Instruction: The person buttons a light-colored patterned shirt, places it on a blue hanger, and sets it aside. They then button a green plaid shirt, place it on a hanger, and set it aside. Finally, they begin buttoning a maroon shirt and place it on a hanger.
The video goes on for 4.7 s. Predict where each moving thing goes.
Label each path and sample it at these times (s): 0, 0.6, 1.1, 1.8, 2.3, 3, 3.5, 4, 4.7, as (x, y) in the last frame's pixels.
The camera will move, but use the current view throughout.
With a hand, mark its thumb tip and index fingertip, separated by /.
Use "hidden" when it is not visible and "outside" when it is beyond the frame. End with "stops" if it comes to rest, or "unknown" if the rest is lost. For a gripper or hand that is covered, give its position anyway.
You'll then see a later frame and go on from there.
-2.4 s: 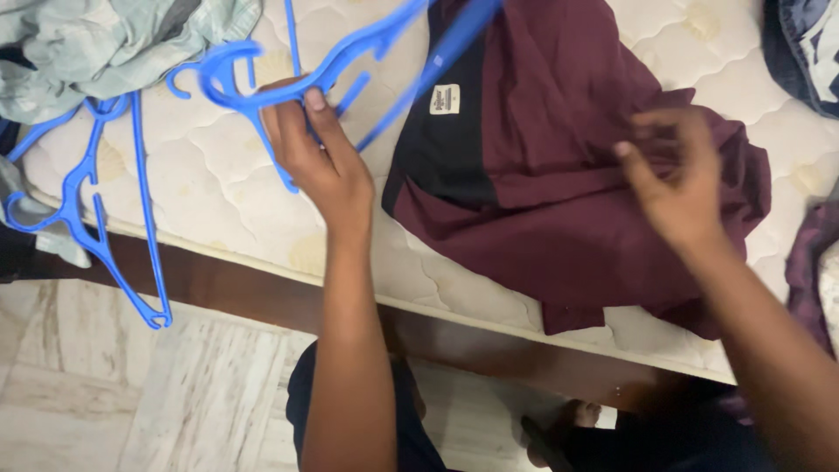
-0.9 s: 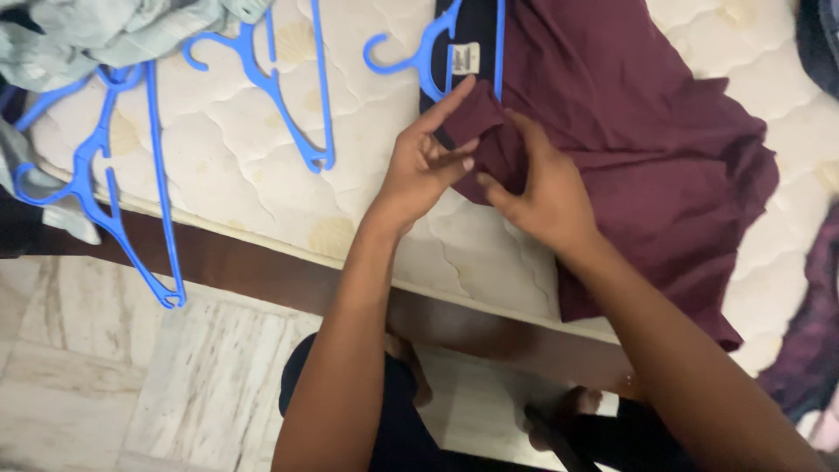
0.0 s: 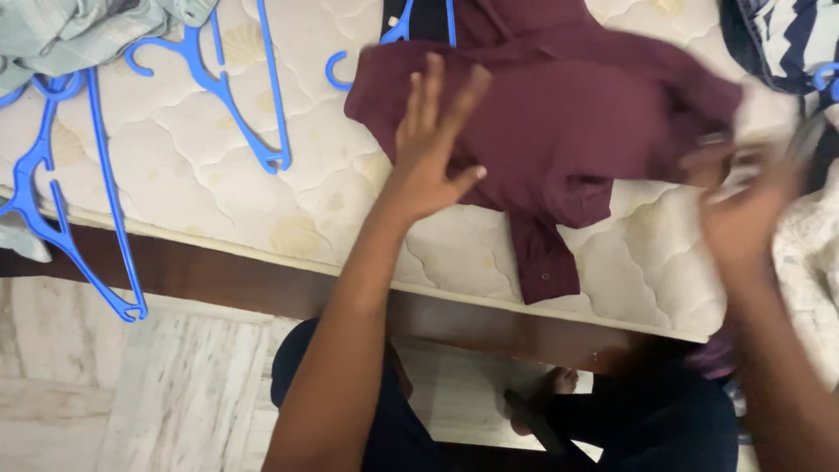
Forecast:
maroon shirt: (551, 125) (538, 158) (532, 170) (526, 189) (525, 172) (521, 146) (527, 121) (504, 144) (483, 150)
blue plastic hanger: (400, 37) (400, 126) (366, 170) (364, 200) (366, 197) (343, 193) (339, 186) (319, 208) (305, 220)
left hand: (487, 172)/(480, 79) (475, 146)/(465, 136) (442, 127)/(429, 46) (449, 146)/(439, 132) (449, 111)/(392, 57) (384, 103)/(373, 68) (379, 111)/(370, 63) (339, 127)/(329, 61) (389, 148)/(346, 111)
right hand: (680, 182)/(698, 170) (522, 319)/(514, 302) (498, 105)/(500, 87) (534, 155)/(505, 112) (487, 78)/(471, 80) (585, 48)/(601, 17) (588, 100)/(595, 50) (561, 107)/(551, 51) (586, 130)/(599, 92)

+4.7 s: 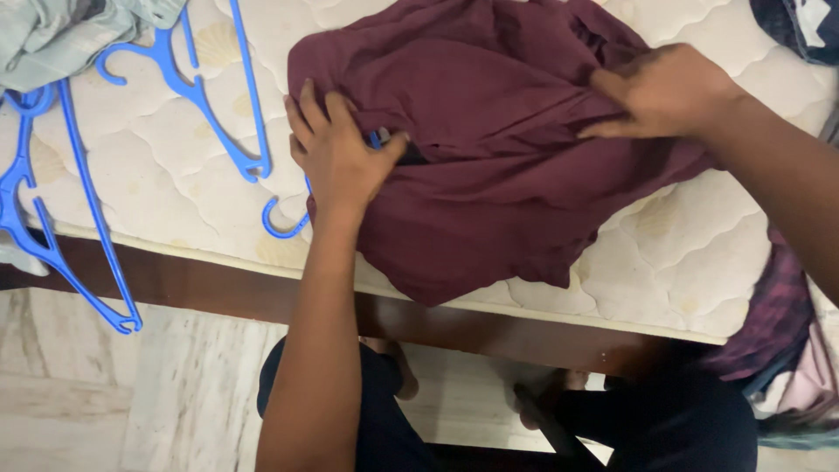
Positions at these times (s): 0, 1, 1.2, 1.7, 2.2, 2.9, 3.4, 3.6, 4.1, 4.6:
maroon shirt: (492, 144) (556, 165) (564, 168) (569, 179) (572, 167) (567, 179) (572, 172) stops
blue plastic hanger: (308, 216) (347, 180) (346, 176) (334, 195) (377, 167) (359, 171) (360, 165) (363, 165) stops
left hand: (392, 143)/(347, 105) (422, 133)/(418, 104) (416, 131)/(417, 103) (409, 140)/(424, 117) (423, 177)/(411, 169) (444, 197)/(435, 188) (455, 121)/(411, 107) (455, 123)/(437, 95) (428, 143)/(433, 117) (410, 167)/(414, 144)
right hand: (602, 123)/(617, 82) (786, 188)/(811, 158) outside (528, 241)/(540, 221) (602, 179)/(623, 164) (733, 213)/(741, 173) (739, 154)/(734, 122) (571, 172)/(559, 151) (562, 148)/(562, 92) (798, 191)/(799, 164)

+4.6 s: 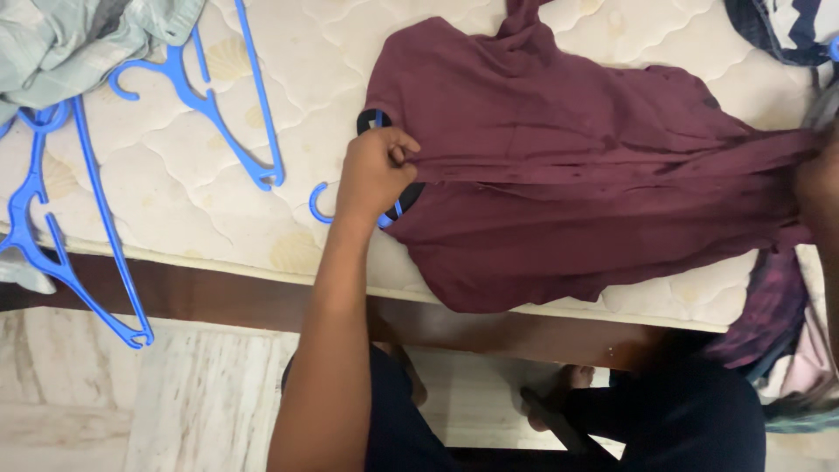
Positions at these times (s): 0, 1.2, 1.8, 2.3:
left hand: (410, 169)/(413, 147) (455, 162)/(454, 155) (472, 158)/(471, 154) (463, 154)/(473, 153)
right hand: (781, 177)/(780, 152) (481, 177)/(482, 170) (477, 174)/(478, 164) (482, 170)/(481, 162)

